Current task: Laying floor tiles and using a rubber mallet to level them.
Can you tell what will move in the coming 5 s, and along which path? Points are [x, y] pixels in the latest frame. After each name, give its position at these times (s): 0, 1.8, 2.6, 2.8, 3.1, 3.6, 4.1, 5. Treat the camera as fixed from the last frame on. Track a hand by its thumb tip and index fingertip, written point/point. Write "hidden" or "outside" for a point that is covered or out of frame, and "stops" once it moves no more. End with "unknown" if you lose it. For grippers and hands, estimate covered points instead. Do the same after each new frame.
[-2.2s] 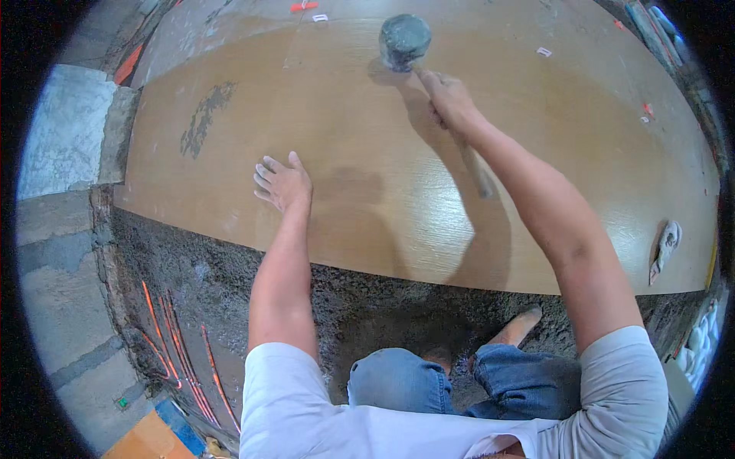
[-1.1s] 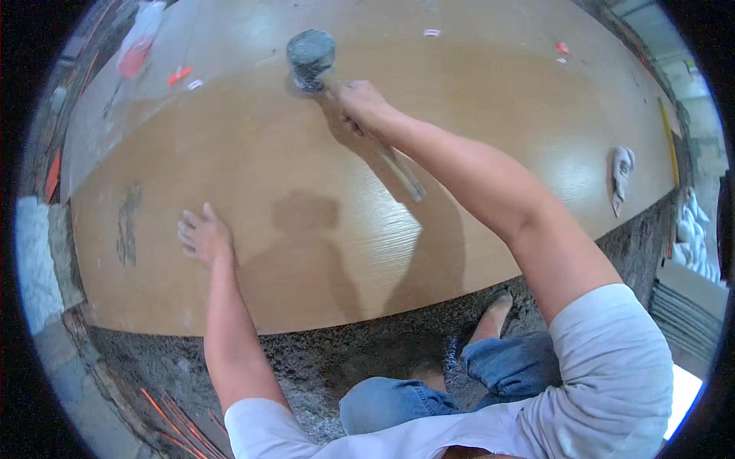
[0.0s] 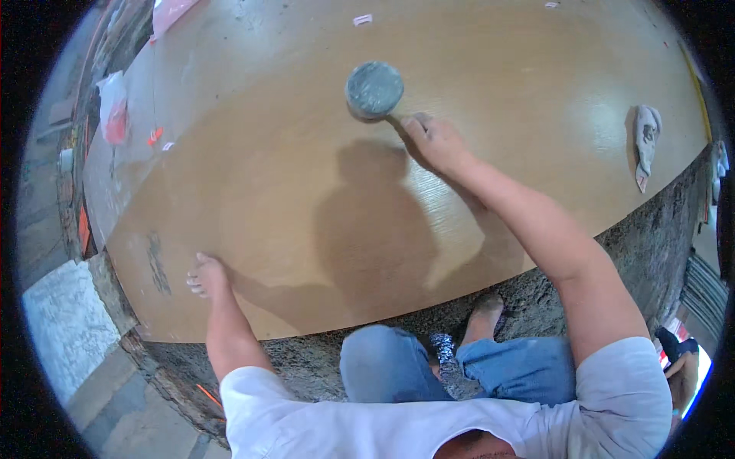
gray rubber mallet with wooden handle: [377, 93] [204, 152] [463, 207] [477, 206] [519, 198] [538, 186] [506, 180] [266, 209]
left hand: [208, 242]/[197, 250] [317, 205]/[281, 193] [288, 200]/[260, 188] [283, 196]/[255, 185] [328, 231]/[304, 207] [400, 302]/[395, 269] [423, 303]/[419, 265] [223, 263]/[206, 274]
right hand: [409, 122]/[415, 130] [221, 160]/[246, 166] [474, 235]/[461, 233] [491, 239]/[482, 228] [525, 230]/[510, 224] [546, 212]/[528, 210] [517, 203]/[506, 207] [292, 229]/[305, 223]

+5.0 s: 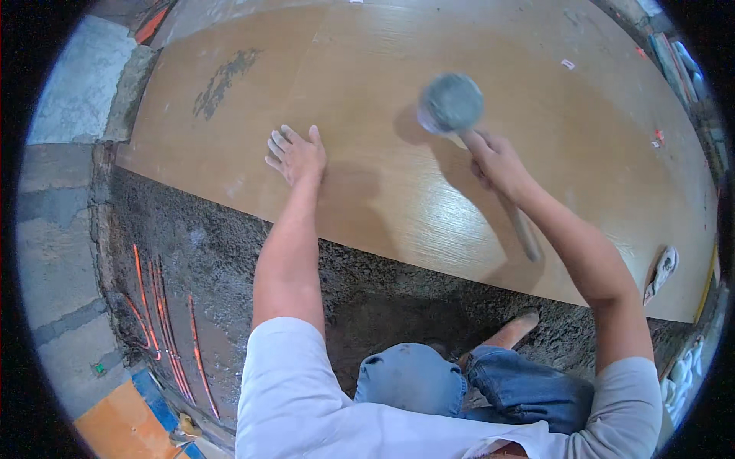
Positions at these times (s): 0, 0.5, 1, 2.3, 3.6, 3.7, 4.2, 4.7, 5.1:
gray rubber mallet with wooden handle: [452, 107] [447, 54] [464, 72] [404, 28] [542, 214] [540, 213] [566, 224] [564, 233] [590, 218]
right hand: [471, 137]/[464, 146] [451, 75]/[455, 98] [470, 92]/[473, 103] [414, 47]/[413, 65] [546, 238]/[536, 238] [546, 236]/[536, 239] [567, 253]/[554, 256] [573, 259]/[559, 265] [599, 242]/[585, 240]

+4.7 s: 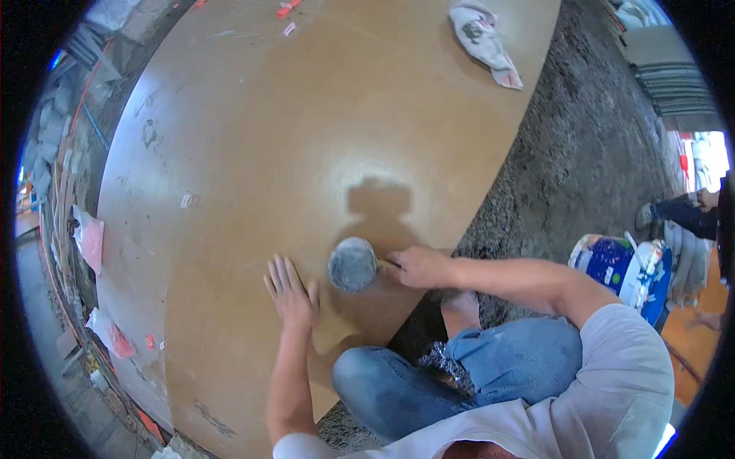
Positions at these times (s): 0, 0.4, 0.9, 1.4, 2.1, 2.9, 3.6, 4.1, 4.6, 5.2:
gray rubber mallet with wooden handle: [355, 265] [341, 237] [332, 98] [357, 85] [369, 109] [358, 121] [361, 113] [341, 154] [349, 133] [331, 68]
left hand: [315, 281]/[289, 261] [246, 136]/[219, 137] [244, 135]/[223, 130] [241, 137]/[221, 132] [248, 139]/[227, 131] [280, 88]/[260, 77] [321, 243]/[290, 229] [322, 236]/[291, 223] [246, 134]/[220, 131] [242, 132]/[223, 125]
right hand: [384, 268]/[394, 266] [370, 237]/[370, 237] [348, 111]/[351, 134] [370, 98]/[367, 109] [380, 126]/[388, 126] [375, 139]/[385, 137] [368, 138]/[375, 161] [366, 166]/[378, 182] [366, 144]/[371, 156] [347, 81]/[350, 100]

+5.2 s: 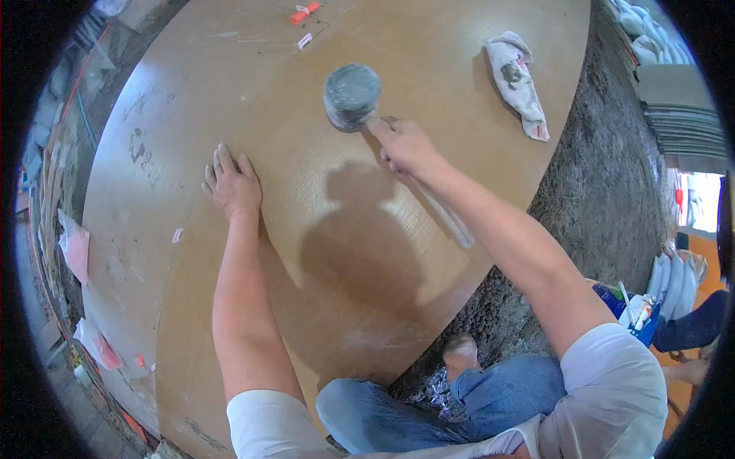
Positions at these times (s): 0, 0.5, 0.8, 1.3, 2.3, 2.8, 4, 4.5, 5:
gray rubber mallet with wooden handle: [354, 100] [404, 224] [424, 207] [339, 321] [316, 286] [348, 267] [190, 391] [214, 364] [222, 349]
left hand: [240, 157]/[218, 145] [242, 154]/[217, 143] [294, 267]/[268, 247] [320, 375]/[291, 368] [262, 367]/[239, 368] unknown
right hand: [373, 122]/[372, 141] [429, 245]/[423, 227] [444, 227]/[444, 228] [366, 321]/[366, 306] [339, 298]/[345, 284] [363, 284]/[342, 270] [207, 387]/[208, 379] [230, 368]/[228, 358] [240, 355]/[237, 341]

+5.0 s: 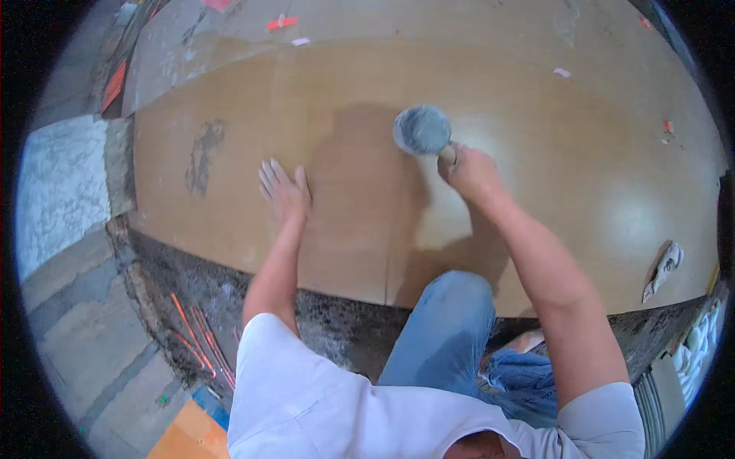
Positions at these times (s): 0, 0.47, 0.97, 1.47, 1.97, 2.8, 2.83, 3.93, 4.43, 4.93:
gray rubber mallet with wooden handle: [424, 133] [433, 107] [346, 173] [485, 190] [544, 265] [571, 257] [572, 261] [647, 195] [663, 196] [652, 217]
left hand: [298, 169]/[269, 160] [298, 240]/[268, 241] unknown
right hand: [444, 161]/[448, 148] [452, 142]/[463, 135] [375, 212]/[383, 196] [497, 219]/[504, 211] [549, 287]/[535, 299] [574, 277]/[565, 277] [574, 280]/[565, 281] [643, 215]/[630, 208] [656, 212]/[643, 211] [646, 235]/[632, 232]

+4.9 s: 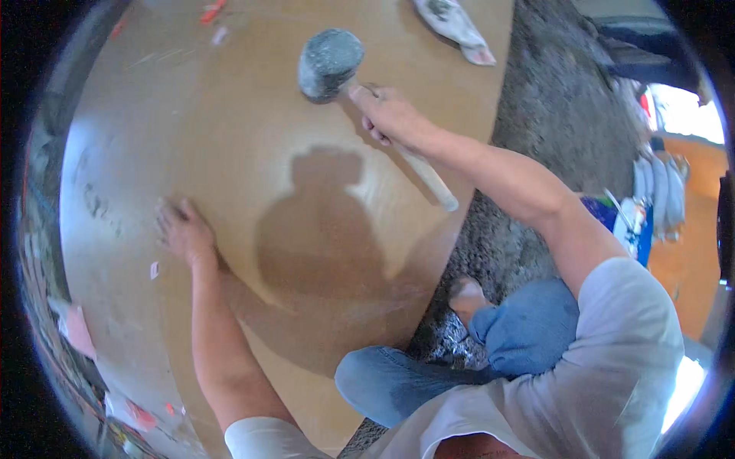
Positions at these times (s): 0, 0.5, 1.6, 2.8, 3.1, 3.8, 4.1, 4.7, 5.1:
gray rubber mallet with wooden handle: [332, 68] [417, 109] [210, 298] [316, 197] [358, 186] [344, 264] [324, 338] stops
left hand: [184, 201]/[159, 199] [183, 195]/[157, 196] [176, 282]/[157, 297] [289, 277]/[251, 285] [291, 279]/[254, 286] [312, 429]/[321, 438] [320, 429]/[328, 432] [309, 430]/[306, 431] [210, 365]/[202, 380]
right hand: [357, 93]/[356, 112] [407, 131]/[400, 140] [285, 249]/[281, 234] [331, 213]/[336, 213] [369, 195]/[366, 191] [383, 212]/[382, 198] [374, 258]/[370, 240] [454, 99]/[467, 85] [363, 300]/[362, 285]

